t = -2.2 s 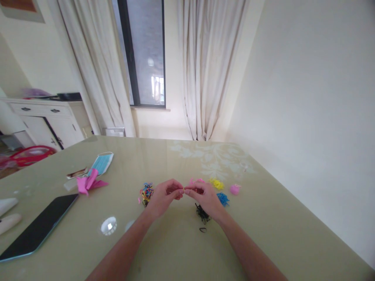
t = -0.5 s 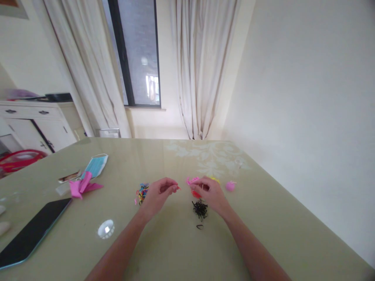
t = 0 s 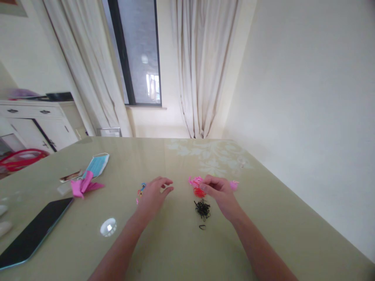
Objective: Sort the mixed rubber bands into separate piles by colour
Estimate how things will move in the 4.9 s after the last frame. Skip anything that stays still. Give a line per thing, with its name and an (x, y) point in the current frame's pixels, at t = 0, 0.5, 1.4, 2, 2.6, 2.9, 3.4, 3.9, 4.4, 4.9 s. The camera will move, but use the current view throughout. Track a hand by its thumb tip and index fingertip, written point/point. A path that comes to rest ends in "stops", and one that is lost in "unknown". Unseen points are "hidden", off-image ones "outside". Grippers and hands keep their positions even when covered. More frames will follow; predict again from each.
yellow rubber band: hidden hidden (186, 192) (203, 183) (215, 177) hidden hidden hidden hidden hidden
red rubber band: hidden hidden hidden hidden (182, 190) (185, 191) (190, 190) (203, 190) hidden hidden
left hand: (172, 189)/(172, 186) (160, 188)/(161, 190) (186, 195)/(184, 193) (178, 186)/(178, 184) (182, 188)/(180, 189) (185, 191)/(184, 191) (183, 193)/(183, 189) (159, 190)/(161, 194) (161, 185)/(162, 186) (186, 195)/(185, 194)
right hand: (199, 185)/(200, 190) (202, 186)/(203, 190) (185, 190)/(186, 192) (207, 182)/(206, 183) (217, 176)/(215, 178) (195, 184)/(195, 189) (192, 189)/(192, 193) (203, 188)/(203, 192) (200, 186)/(200, 191) (186, 191)/(186, 191)

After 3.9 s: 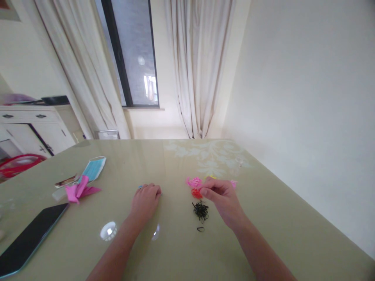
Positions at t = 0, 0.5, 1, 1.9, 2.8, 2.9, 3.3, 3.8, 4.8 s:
blue rubber band: hidden hidden (183, 194) (208, 182) hidden hidden hidden hidden hidden
black rubber band: hidden hidden hidden hidden (174, 187) (180, 192) (184, 196) (205, 190) hidden
left hand: (157, 193)/(158, 196) (158, 187)/(160, 188) (184, 196)/(182, 196) (156, 189)/(157, 191) (175, 188)/(173, 186) (180, 193)/(178, 191) (185, 199)/(184, 195) (160, 192)/(161, 192) (184, 197)/(183, 194)
right hand: (199, 189)/(200, 193) (199, 186)/(198, 192) (184, 193)/(184, 193) (210, 181)/(210, 185) (194, 189)/(194, 189) (187, 193)/(187, 192) (186, 196)/(186, 199) (208, 185)/(210, 191) (185, 196)/(186, 199)

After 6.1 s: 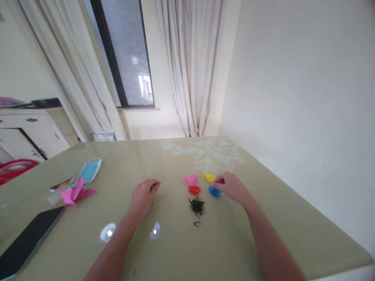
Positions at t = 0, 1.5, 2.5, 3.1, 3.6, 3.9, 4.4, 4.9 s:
red rubber band: hidden hidden (180, 190) (193, 189) hidden hidden hidden hidden
blue rubber band: hidden hidden hidden hidden hidden (171, 186) (181, 193) (201, 183)
left hand: (159, 184)/(161, 186) (155, 189)/(155, 192) (179, 191)/(180, 193) (153, 192)/(154, 191) (153, 186)/(155, 188) (171, 185)/(171, 187) (181, 192)/(181, 193) (156, 191)/(159, 192)
right hand: (214, 184)/(216, 189) (199, 186)/(200, 189) (180, 190)/(180, 193) (194, 188)/(196, 193) (196, 181)/(196, 186) (197, 183)/(196, 188) (182, 193)/(183, 195) (203, 183)/(205, 186)

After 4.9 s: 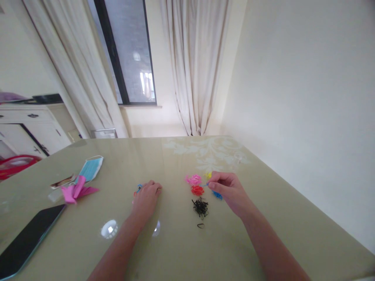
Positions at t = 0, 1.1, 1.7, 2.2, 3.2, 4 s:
yellow rubber band: hidden (185, 194) (200, 188) (212, 175) hidden hidden
black rubber band: hidden hidden hidden hidden (184, 189) (200, 187)
left hand: (158, 190)/(161, 191) (186, 196)/(185, 196) (152, 190)/(152, 194) (156, 183)/(157, 185) (183, 190)/(183, 186) (150, 184)/(152, 185)
right hand: (208, 184)/(210, 187) (187, 194)/(187, 195) (201, 189)/(204, 192) (213, 174)/(213, 176) (185, 189)/(186, 192) (203, 187)/(204, 189)

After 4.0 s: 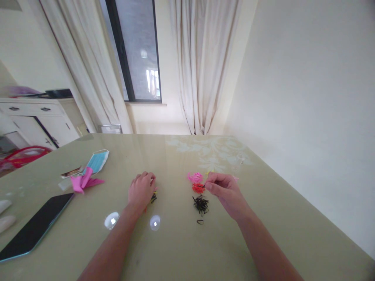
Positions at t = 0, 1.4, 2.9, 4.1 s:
black rubber band: (202, 185) (196, 220) stops
orange rubber band: hidden hidden (183, 189) (199, 194)
left hand: (153, 180)/(155, 181) (170, 184)/(170, 182) (185, 186)/(182, 186) (156, 180)/(157, 181)
right hand: (205, 185)/(205, 187) (198, 183)/(196, 186) (184, 190)/(185, 189) (201, 194)/(202, 195)

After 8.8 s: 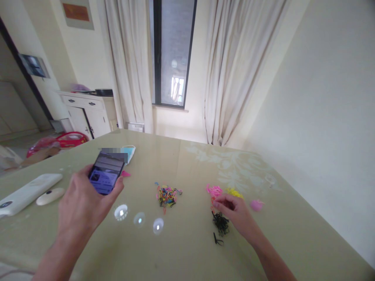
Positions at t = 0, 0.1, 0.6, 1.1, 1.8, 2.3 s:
black smartphone: (105, 175) (109, 175) (97, 189) (94, 193) (94, 198) (94, 198)
left hand: (121, 177)/(95, 167) (123, 176)/(100, 171) (109, 185)/(91, 186) (105, 183)/(91, 187) (177, 190)/(178, 192) (182, 182)/(183, 185)
right hand: (214, 202)/(215, 208) (214, 202)/(215, 207) (222, 193)/(220, 197) (228, 189)/(225, 191) (235, 184)/(241, 198) (227, 188)/(234, 201)

